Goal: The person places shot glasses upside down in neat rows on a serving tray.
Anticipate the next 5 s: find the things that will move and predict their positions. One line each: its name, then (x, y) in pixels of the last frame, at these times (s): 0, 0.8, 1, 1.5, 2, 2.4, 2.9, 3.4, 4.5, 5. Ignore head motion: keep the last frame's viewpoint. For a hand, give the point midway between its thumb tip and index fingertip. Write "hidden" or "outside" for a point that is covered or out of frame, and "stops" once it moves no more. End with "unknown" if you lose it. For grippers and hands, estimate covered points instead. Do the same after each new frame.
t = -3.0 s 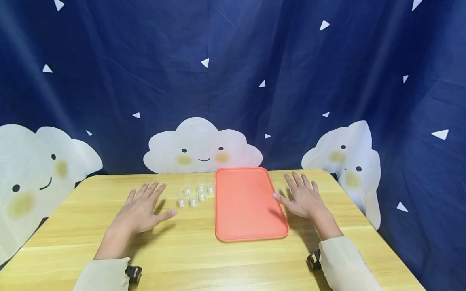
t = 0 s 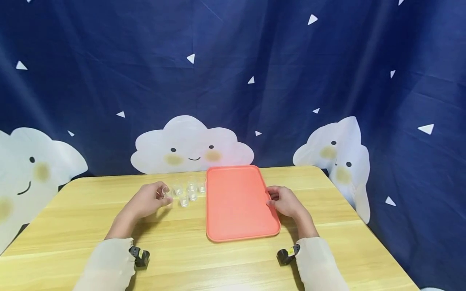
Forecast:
clear shot glass: (168, 196) (174, 168) (181, 165) (203, 161) (227, 162) (243, 168) (246, 174) (245, 176) (248, 184) (250, 184)
left hand: (168, 197) (172, 173) (180, 168) (203, 164) (229, 164) (242, 173) (244, 178) (245, 179) (249, 187) (252, 186)

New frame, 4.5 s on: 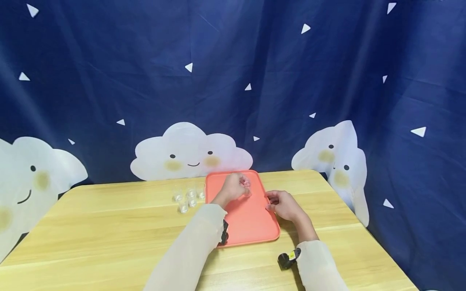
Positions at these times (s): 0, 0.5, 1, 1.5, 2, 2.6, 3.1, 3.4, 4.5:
left hand: (248, 191) (251, 191) (248, 186) (239, 177) (215, 172) (184, 179) (172, 186) (172, 189) (177, 196)

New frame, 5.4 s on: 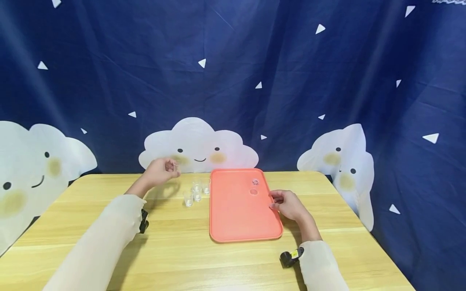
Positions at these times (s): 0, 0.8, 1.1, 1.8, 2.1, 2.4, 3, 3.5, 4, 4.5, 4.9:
clear shot glass: (173, 167) (190, 162) (199, 163) (220, 168) (226, 169) (232, 172) (237, 175) (236, 180) (238, 183) (241, 186) (242, 187)
left hand: (176, 172) (191, 166) (199, 166) (219, 171) (225, 173) (231, 176) (234, 178) (236, 183) (237, 185) (239, 187) (243, 188)

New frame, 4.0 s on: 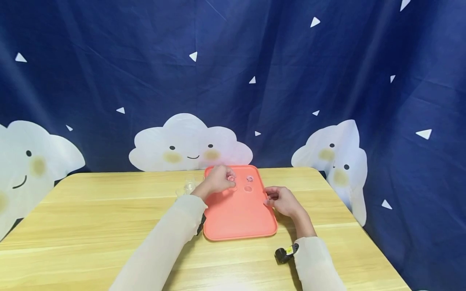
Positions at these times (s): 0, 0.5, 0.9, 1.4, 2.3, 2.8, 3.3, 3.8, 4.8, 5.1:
left hand: (231, 183) (233, 185) (237, 186) (236, 181) (203, 179) (186, 187) (176, 193) (178, 198) (182, 203) (180, 197)

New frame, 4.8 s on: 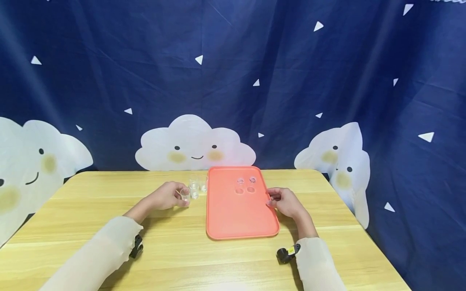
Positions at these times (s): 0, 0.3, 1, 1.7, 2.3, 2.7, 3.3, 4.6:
clear shot glass: (184, 196) (183, 193) (186, 179) (205, 169) (218, 169) (224, 172) (223, 178) (225, 185)
left hand: (186, 201) (184, 196) (186, 180) (208, 171) (218, 173) (222, 175) (225, 179) (224, 186)

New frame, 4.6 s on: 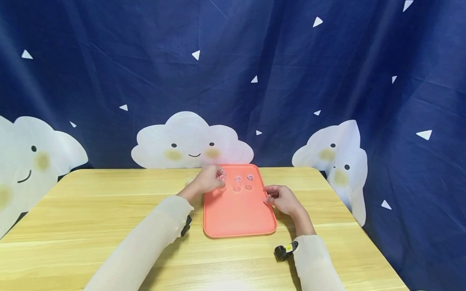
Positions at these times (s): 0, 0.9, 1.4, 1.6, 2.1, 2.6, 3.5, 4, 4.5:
left hand: (221, 184) (220, 179) (207, 174) (202, 175) (191, 180) (187, 187) (191, 195) stops

